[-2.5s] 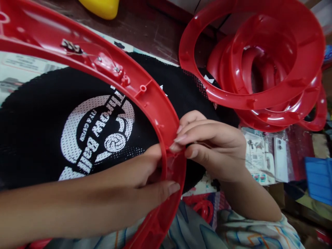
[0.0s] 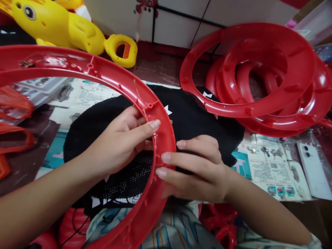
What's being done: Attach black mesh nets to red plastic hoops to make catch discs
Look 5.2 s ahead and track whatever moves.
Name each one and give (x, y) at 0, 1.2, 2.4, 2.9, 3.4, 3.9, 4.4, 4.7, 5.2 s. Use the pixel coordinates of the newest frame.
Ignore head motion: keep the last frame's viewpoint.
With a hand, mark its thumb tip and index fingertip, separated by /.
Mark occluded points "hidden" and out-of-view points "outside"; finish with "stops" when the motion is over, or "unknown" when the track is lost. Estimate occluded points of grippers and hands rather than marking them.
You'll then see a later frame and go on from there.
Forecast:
left hand: (165, 119)/(162, 116) (128, 56)/(114, 52) unknown
right hand: (162, 183)/(158, 175) (130, 166)/(150, 119) unknown

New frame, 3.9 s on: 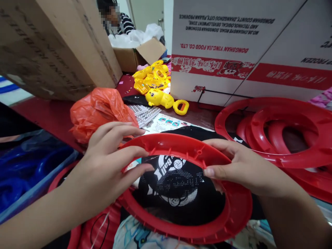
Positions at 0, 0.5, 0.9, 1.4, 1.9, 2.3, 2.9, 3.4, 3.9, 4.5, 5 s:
red plastic hoop: (182, 188) (180, 184) (179, 184) (177, 183) (175, 183) (174, 181) (170, 184) (171, 187) (171, 187) stops
thin light-string wire: hidden hidden (122, 198) (118, 197) (121, 190) (127, 183) (146, 165) (149, 158) (156, 161) (166, 168) (167, 168)
left hand: (147, 157)/(144, 157) (144, 155)/(146, 158) (148, 152)/(142, 164) (146, 151)/(141, 162) (147, 152)/(140, 160) (148, 147)/(143, 157) (168, 140)/(163, 143) unknown
right hand: (199, 170)/(188, 147) (201, 168)/(193, 151) (202, 171)/(193, 153) (201, 172)/(194, 154) (196, 172)/(191, 156) (194, 172)/(189, 155) (203, 155)/(200, 148) (204, 154)/(199, 147) (190, 148)/(190, 144) (192, 146)/(189, 148) (200, 153)/(198, 156)

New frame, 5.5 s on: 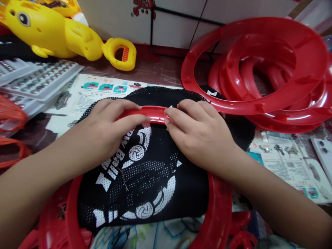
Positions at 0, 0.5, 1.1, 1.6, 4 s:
red plastic hoop: (137, 194) (138, 193) (138, 194) (137, 193) (123, 159)
left hand: (124, 123)/(147, 118) (123, 121)/(151, 120) (126, 123)/(151, 123) (126, 124)/(149, 123) (128, 175)/(131, 156)
right hand: (172, 124)/(172, 129) (185, 126)/(178, 120) (182, 130)/(182, 137) (182, 121)/(181, 134) (180, 114)/(193, 83)

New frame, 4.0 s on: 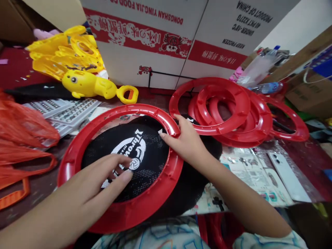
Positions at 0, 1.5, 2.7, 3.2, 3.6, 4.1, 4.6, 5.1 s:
red plastic hoop: (122, 166) (111, 177) (107, 174) (106, 177) (110, 175) (111, 174) (106, 177) (109, 176)
thin light-string wire: hidden (153, 171) (155, 162) (154, 162) (154, 164) (157, 162) (154, 165) (153, 163)
left hand: (127, 172)/(128, 163) (154, 185)/(160, 168) (157, 180)/(156, 182) (157, 168)/(156, 175) (156, 174)/(155, 179) (161, 178)/(158, 186) (158, 176)/(159, 172) (163, 170)/(163, 175)
right hand: (162, 134)/(171, 115) (157, 158)/(154, 164) (156, 153)/(158, 158) (155, 159)/(158, 161) (153, 155)/(155, 155) (156, 149)/(159, 152) (155, 154)/(157, 160) (153, 155)/(154, 156)

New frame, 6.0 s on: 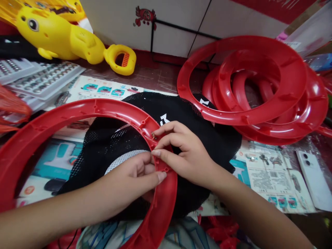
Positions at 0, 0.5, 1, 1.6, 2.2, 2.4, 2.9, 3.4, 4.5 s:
red plastic hoop: (86, 180) (83, 183) (84, 184) (76, 183) (68, 183) (67, 184) (64, 185) (69, 190) (127, 209)
thin light-string wire: (154, 159) (154, 163) (154, 161) (158, 170) (150, 165) (149, 160) (149, 163) (152, 166) hidden
left hand: (173, 172)/(165, 170) (166, 175)/(163, 175) (163, 176)/(163, 175) (166, 175)/(163, 172) (163, 197)/(167, 172) (164, 200)/(162, 170) (161, 195)/(164, 168) (162, 191)/(172, 166) (230, 135)/(208, 122)
right hand: (155, 148)/(156, 155) (155, 151)/(155, 154) (154, 149)/(151, 153) (166, 164)/(165, 170) (151, 169)/(154, 173) (155, 154)/(150, 159) (163, 160)/(150, 163) (155, 174)/(154, 172) unknown

